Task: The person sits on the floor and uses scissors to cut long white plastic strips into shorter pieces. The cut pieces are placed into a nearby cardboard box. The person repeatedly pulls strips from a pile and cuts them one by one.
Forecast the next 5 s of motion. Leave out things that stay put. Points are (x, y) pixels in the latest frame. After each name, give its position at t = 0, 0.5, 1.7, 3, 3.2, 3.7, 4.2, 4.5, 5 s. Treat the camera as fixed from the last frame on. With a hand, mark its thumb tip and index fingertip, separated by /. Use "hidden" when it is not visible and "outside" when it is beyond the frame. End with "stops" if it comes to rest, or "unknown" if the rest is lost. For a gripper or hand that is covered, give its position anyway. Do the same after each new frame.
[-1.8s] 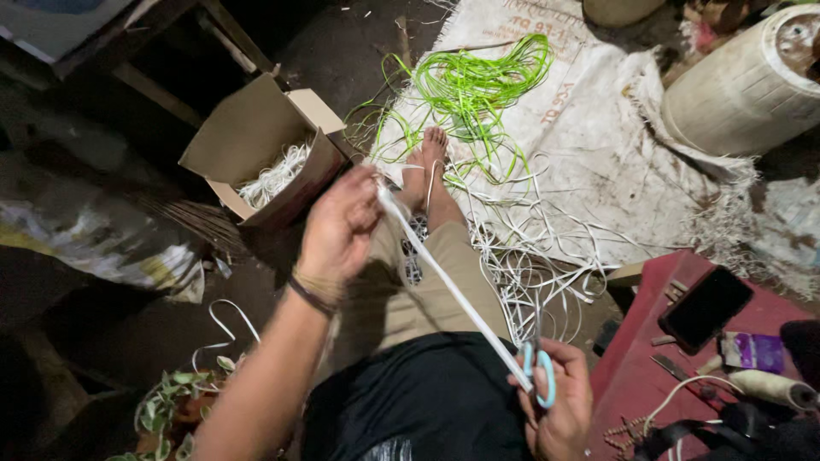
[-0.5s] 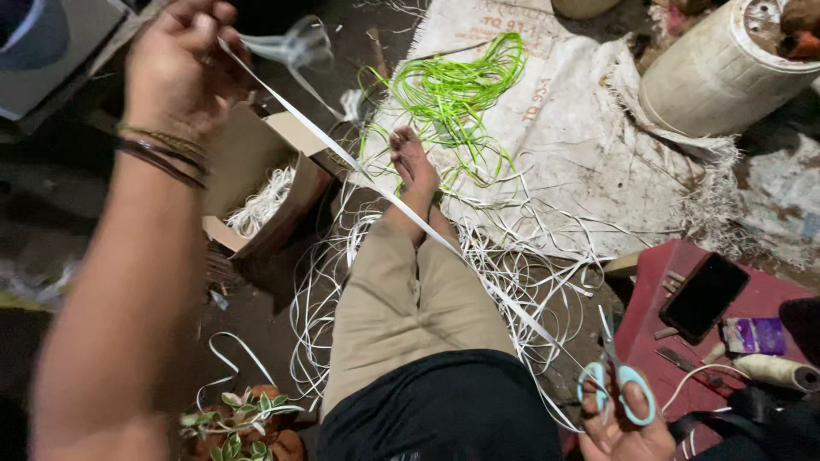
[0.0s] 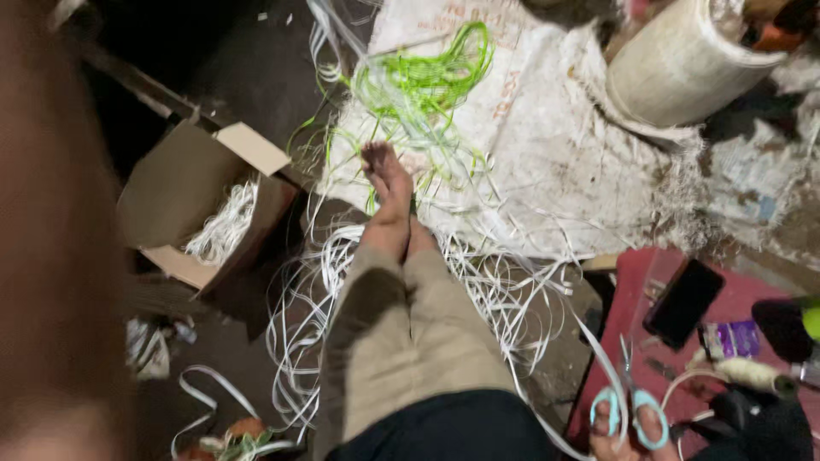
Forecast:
light blue-handled scissors: (628, 396) (538, 357) hidden (491, 346) (511, 356) (510, 346) (473, 334) (494, 318) (463, 369)
long white plastic strip: (600, 356) (525, 338) (400, 235) (465, 333) (491, 344) (474, 323) (452, 325) (471, 311) (433, 342)
left hand: (303, 1)/outside (441, 333)/(448, 305) (301, 43)/(312, 36) (360, 144)/(373, 130) (360, 131)/(375, 118) (347, 118)/(347, 80) (342, 153)/(329, 122) (429, 284)/(449, 246) (407, 329)/(428, 300)
right hand: (652, 415)/(638, 399) (539, 370)/(559, 338) unknown

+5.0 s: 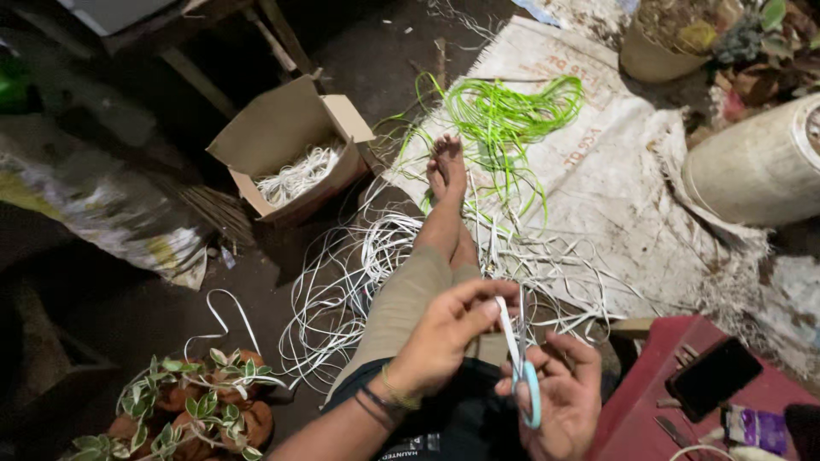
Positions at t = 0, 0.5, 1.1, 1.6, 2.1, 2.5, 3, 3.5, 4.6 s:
light blue-handled scissors: (523, 364) (593, 370) (496, 402) (493, 397) (486, 395) (485, 392) stops
long white plastic strip: (507, 328) (470, 286) (449, 285) (452, 288) (453, 292) (454, 294) (455, 297) (453, 298) (459, 303)
left hand: (498, 304)/(519, 288) (472, 273)/(474, 249) (455, 303)/(444, 237) (461, 313)/(448, 249) (455, 307)/(455, 273) (460, 317)/(459, 272) (460, 331)/(461, 276) (459, 332)/(459, 278) (463, 344)/(465, 286)
right hand: (523, 385)/(556, 336) (560, 400)/(604, 359) (511, 432)/(501, 397) (500, 418)/(495, 387) (487, 415)/(486, 377) (484, 414)/(487, 377) stops

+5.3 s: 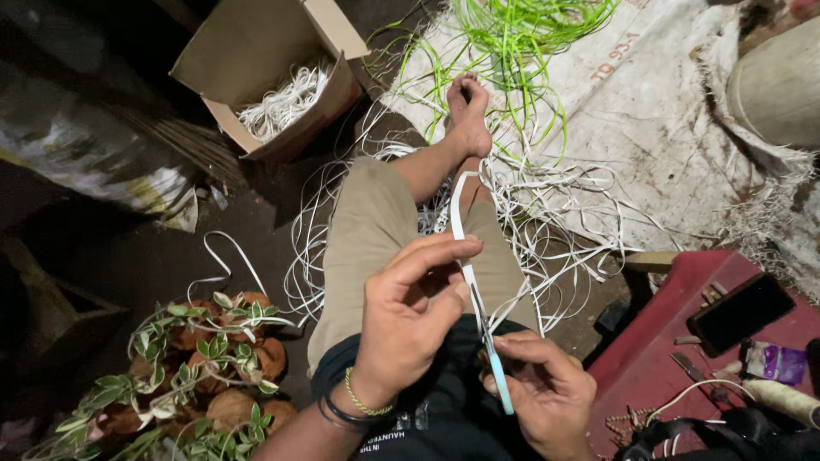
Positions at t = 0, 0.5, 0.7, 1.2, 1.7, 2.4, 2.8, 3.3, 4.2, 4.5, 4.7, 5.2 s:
long white plastic strip: (466, 268) (472, 273) (478, 272) (475, 266) (474, 256) (480, 257) (472, 259) (482, 258) (478, 259) (483, 258) (482, 257) (471, 260)
left hand: (467, 296)/(474, 249) (474, 304)/(482, 256) (475, 306)/(486, 251) (478, 302)/(485, 249) (473, 293)/(477, 235) (481, 297)/(487, 234) (474, 283)/(479, 238) (483, 300)/(490, 239) (479, 294)/(485, 242) (484, 299)/(491, 240) (485, 300)/(491, 239) (474, 289)/(480, 246)
right hand: (493, 378)/(500, 344) (493, 378)/(500, 339) (497, 379)/(501, 338) (500, 375)/(504, 343) (495, 366)/(503, 333) (500, 366)/(505, 333) (495, 365)/(502, 337) (497, 364)/(506, 330) (493, 364)/(503, 332) stops

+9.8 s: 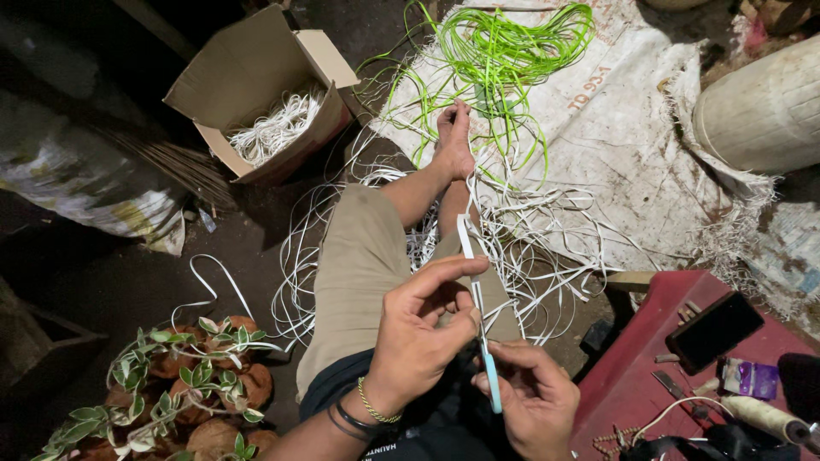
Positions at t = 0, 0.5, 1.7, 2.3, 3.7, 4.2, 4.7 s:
left hand: (476, 315)/(485, 269) (473, 305)/(479, 259) (470, 299)/(475, 255) (479, 307)/(487, 256) (469, 302)/(475, 260) (478, 311)/(484, 259) (474, 302)/(479, 258)

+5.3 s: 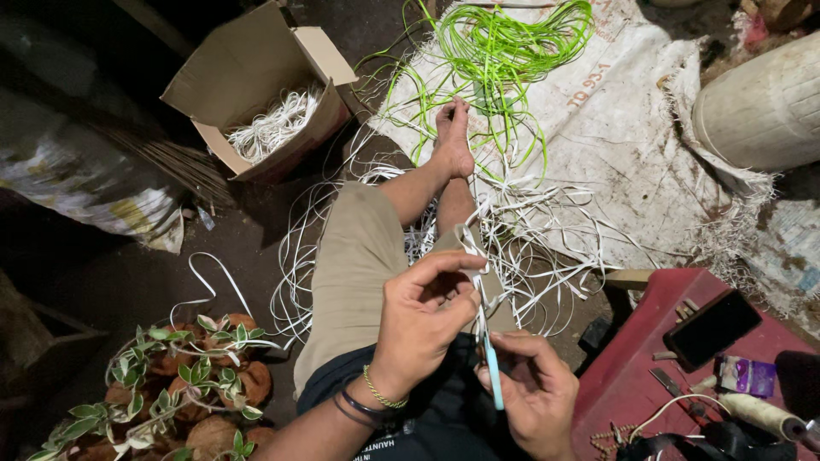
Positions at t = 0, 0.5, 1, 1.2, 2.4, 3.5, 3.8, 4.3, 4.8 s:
long white plastic strip: (477, 280) (481, 264) (484, 266) (487, 266) (493, 273) (485, 272) (482, 276) (496, 271) (493, 267)
left hand: (477, 297)/(481, 262) (480, 294)/(486, 241) (481, 304)/(493, 244) (482, 305)/(493, 245) (485, 313)/(503, 257) (484, 307)/(496, 255) (480, 295)/(490, 260) (491, 314)/(505, 252) (487, 309)/(501, 249)

